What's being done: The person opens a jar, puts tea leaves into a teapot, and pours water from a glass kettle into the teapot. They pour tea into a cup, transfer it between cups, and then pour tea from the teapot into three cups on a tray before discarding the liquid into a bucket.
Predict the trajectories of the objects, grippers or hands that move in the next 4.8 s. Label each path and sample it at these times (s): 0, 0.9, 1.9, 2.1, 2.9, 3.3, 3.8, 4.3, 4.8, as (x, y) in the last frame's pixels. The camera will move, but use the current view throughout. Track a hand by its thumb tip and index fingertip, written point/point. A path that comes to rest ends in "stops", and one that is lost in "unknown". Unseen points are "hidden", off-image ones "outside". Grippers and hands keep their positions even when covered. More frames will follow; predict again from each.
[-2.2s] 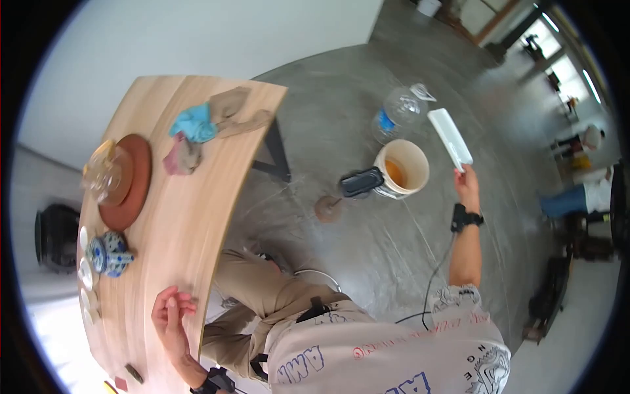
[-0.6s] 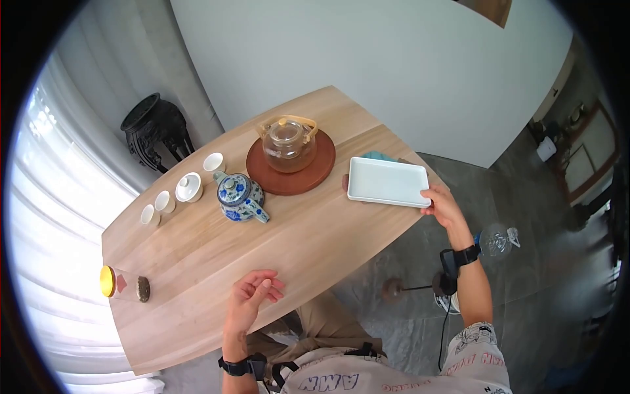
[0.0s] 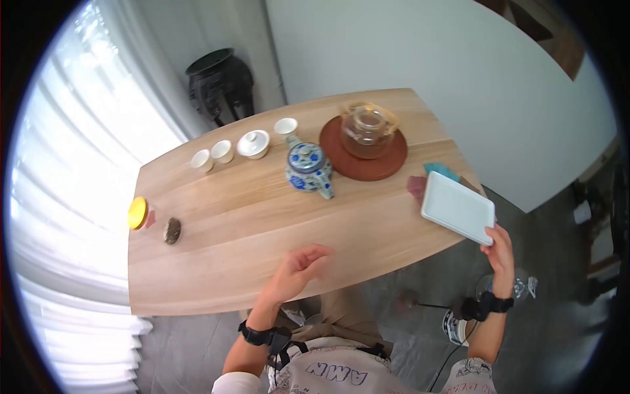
white rectangular tray: (458, 208) (239, 218) (228, 208) (226, 212) (214, 211) (213, 207) (212, 209) (215, 197) (203, 175)
pink and grey cloth: (416, 188) (416, 188) (416, 188) (416, 188) (416, 188) (416, 188) (421, 194) (349, 227) (239, 198)
blue cloth: (441, 170) (441, 170) (441, 170) (441, 170) (441, 170) (440, 177) (432, 180) stops
brown cloth: (470, 185) (470, 185) (470, 185) (470, 185) (468, 195) (458, 179) (455, 190) stops
left hand: (325, 261)/(333, 255) (199, 233)/(213, 235) (195, 226)/(201, 224) (191, 231)/(196, 229) (178, 231)/(184, 229) (175, 229)/(181, 225) (174, 230)/(180, 226) (172, 222)/(180, 216) (159, 204)/(170, 200)
right hand: (488, 226)/(481, 223) (278, 211)/(276, 209) (255, 200)/(259, 197) (290, 201)/(295, 189) (475, 179)/(476, 178) (448, 182)/(455, 172) (436, 196)/(439, 190) (361, 235)/(360, 220) (241, 198)/(243, 194)

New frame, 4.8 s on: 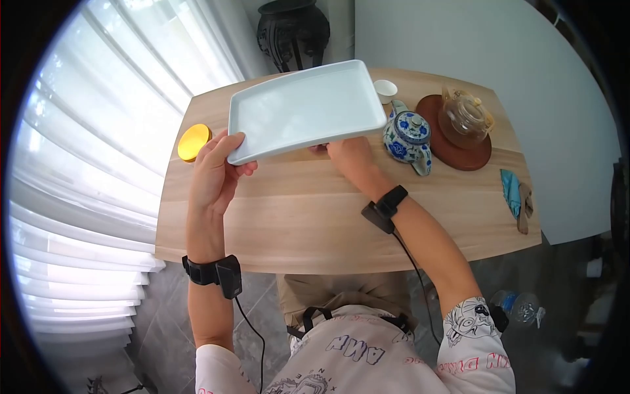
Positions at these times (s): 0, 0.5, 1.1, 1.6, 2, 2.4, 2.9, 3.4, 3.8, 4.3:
white rectangular tray: (306, 110) (309, 116) (313, 118) (315, 108) (302, 107) (296, 103) (287, 112) (292, 141) (314, 156) (321, 156)
pink and grey cloth: (319, 149) (308, 168) (263, 228) (290, 191) (304, 144) (350, 160) (422, 203) (512, 194) (510, 189) (510, 189)
left hand: (237, 133)/(250, 131) (239, 135)/(253, 133) (252, 132)/(263, 132) (250, 119)/(260, 122) (239, 119)/(249, 124) (233, 118)/(244, 121) (233, 126)/(239, 130) (250, 150)/(255, 151) (275, 162)/(282, 161) (283, 159)/(290, 161)
right hand: (325, 149)/(327, 145) (319, 172)/(320, 162) (279, 234)/(277, 223) (304, 193)/(302, 186) (304, 135)/(303, 137) (362, 167)/(364, 160) (434, 210)/(435, 198) (521, 203)/(528, 193) (446, 176)/(452, 169) (427, 166)/(435, 169)

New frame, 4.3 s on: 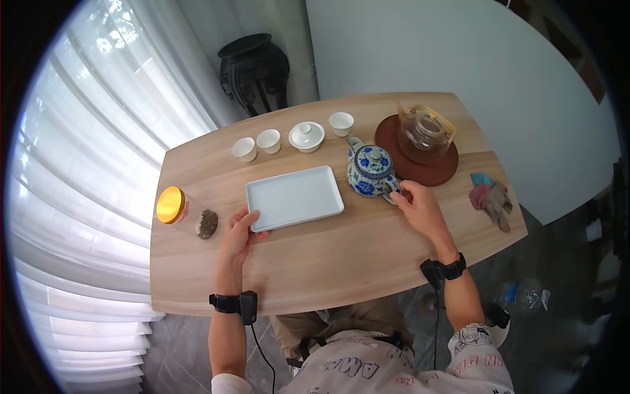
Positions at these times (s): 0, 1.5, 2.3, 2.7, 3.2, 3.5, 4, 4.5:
small white teacup: (244, 149) (244, 149) (246, 145) (243, 147) (266, 183) (279, 196) stops
left hand: (256, 211)/(262, 211) (261, 207)/(253, 210) (250, 155)/(237, 131) (250, 155)/(240, 135) (273, 194)/(267, 167) (287, 205)/(281, 178) (295, 212)/(285, 177) (261, 162)/(247, 139)
right hand: (391, 195)/(400, 195) (336, 226)/(338, 214) (337, 134)/(332, 109) (338, 131)/(336, 110) (391, 183)/(401, 176) (388, 190)/(399, 193) (397, 182)/(405, 183) (364, 148)/(367, 136)

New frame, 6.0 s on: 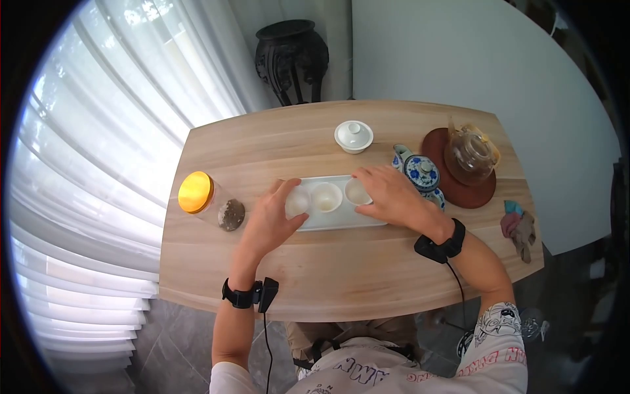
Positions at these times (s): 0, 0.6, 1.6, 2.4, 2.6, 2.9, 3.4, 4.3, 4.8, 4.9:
small white teacup: (326, 198) (332, 190) (336, 184) (341, 196) stops
small white teacup: (296, 202) (306, 200) (307, 194) stops
small white teacup: (358, 192) hidden (373, 196) stops
left hand: (303, 216)/(299, 183) (313, 214)/(307, 180) (313, 218)/(298, 178) (313, 210)/(302, 176) (315, 214)/(303, 175) (312, 221)/(288, 172) (298, 218)/(288, 211) stops
right hand: (360, 208)/(360, 182) (336, 207)/(328, 176) (373, 210)/(365, 171) (346, 212)/(333, 173) (363, 211)/(353, 169) (373, 212)/(361, 175) (437, 202)/(445, 199) (409, 165)/(417, 145) (350, 156)/(347, 124) (356, 156)/(352, 125)

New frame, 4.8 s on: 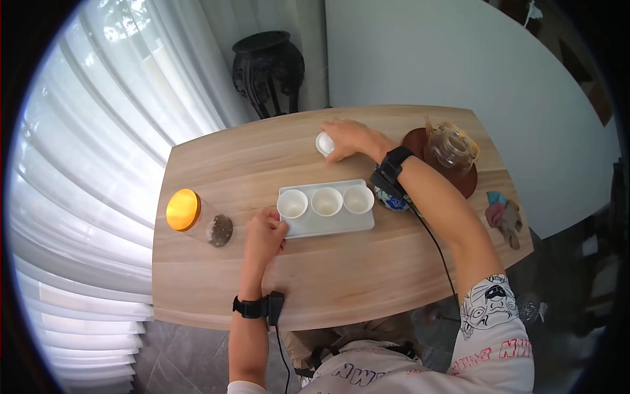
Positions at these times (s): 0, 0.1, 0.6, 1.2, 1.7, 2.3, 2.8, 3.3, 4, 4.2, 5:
white rectangular tray: (326, 209) (326, 209) (326, 209) (320, 202) (315, 195) (316, 196) (316, 196) (312, 200) (325, 224) (328, 232) (328, 230)
small white teacup: (327, 202) (327, 202) (327, 202) (320, 192) (315, 186) (315, 187) (315, 186) (311, 189) (325, 217) (330, 225) (329, 223)
small white teacup: (292, 204) (292, 204) (292, 204) (286, 196) (282, 190) (283, 191) (283, 189) (278, 193) (290, 220) (294, 229) (293, 228)
small white teacup: (358, 200) (358, 200) (358, 200) (352, 188) (346, 183) (346, 183) (346, 182) (342, 186) (358, 214) (364, 222) (363, 220)
white lidded gaiwan bowl: (332, 144) (339, 145) (355, 146) stops
left hand: (284, 224)/(279, 221) (284, 224)/(279, 222) (284, 224)/(279, 221) (278, 219)/(275, 216) (275, 209)/(270, 209) (264, 206)/(260, 206) (275, 211)/(271, 209) (270, 213)/(267, 211) (281, 241)/(277, 239) (285, 248)/(279, 246) (286, 247)/(280, 245)
right hand: (332, 163)/(327, 132) (338, 163)/(332, 133) (357, 165)/(363, 148) (357, 219)/(372, 216) (352, 213)/(365, 209) (361, 211)/(368, 213) (358, 199)/(362, 199) (356, 203)/(360, 200) (370, 229)/(372, 225) (375, 238)/(376, 232) (375, 235)/(376, 229)

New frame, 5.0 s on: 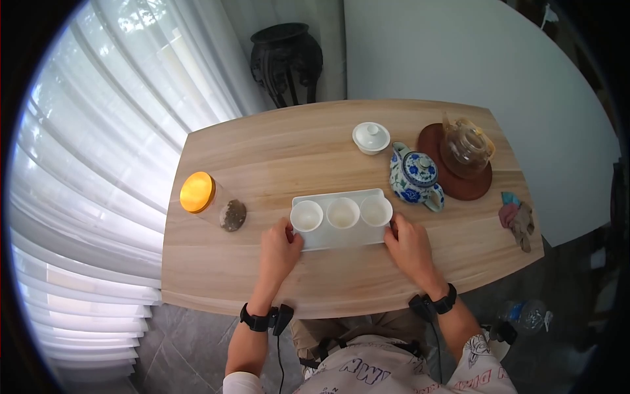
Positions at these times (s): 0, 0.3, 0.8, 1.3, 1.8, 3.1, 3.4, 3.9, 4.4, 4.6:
white rectangular tray: (341, 220) (334, 199) (331, 188) stops
small white teacup: (343, 213) (335, 191) (332, 179) stops
small white teacup: (306, 216) (300, 193) (298, 183) (299, 182) (300, 181) (300, 181) (301, 181) (292, 140) stops
small white teacup: (376, 211) (367, 189) (363, 177) (363, 177) (363, 178) (363, 178) (362, 177) (324, 137) stops
left hand: (297, 235)/(292, 232) (291, 214)/(285, 210) (289, 203)/(284, 200) (290, 201)/(284, 199) (273, 194)/(272, 194) (297, 197)/(278, 169) (309, 197)/(296, 163) (299, 152)/(289, 124) (298, 156)/(286, 128) (289, 183)/(280, 169)
right hand: (387, 228)/(389, 221) (380, 206)/(382, 202) (375, 194)/(380, 194) (375, 194)/(381, 195) (376, 200)/(382, 199) (369, 190)/(363, 157) (367, 191)/(353, 160) (327, 147)/(321, 124) (332, 173)/(327, 147) (334, 191)/(325, 164)

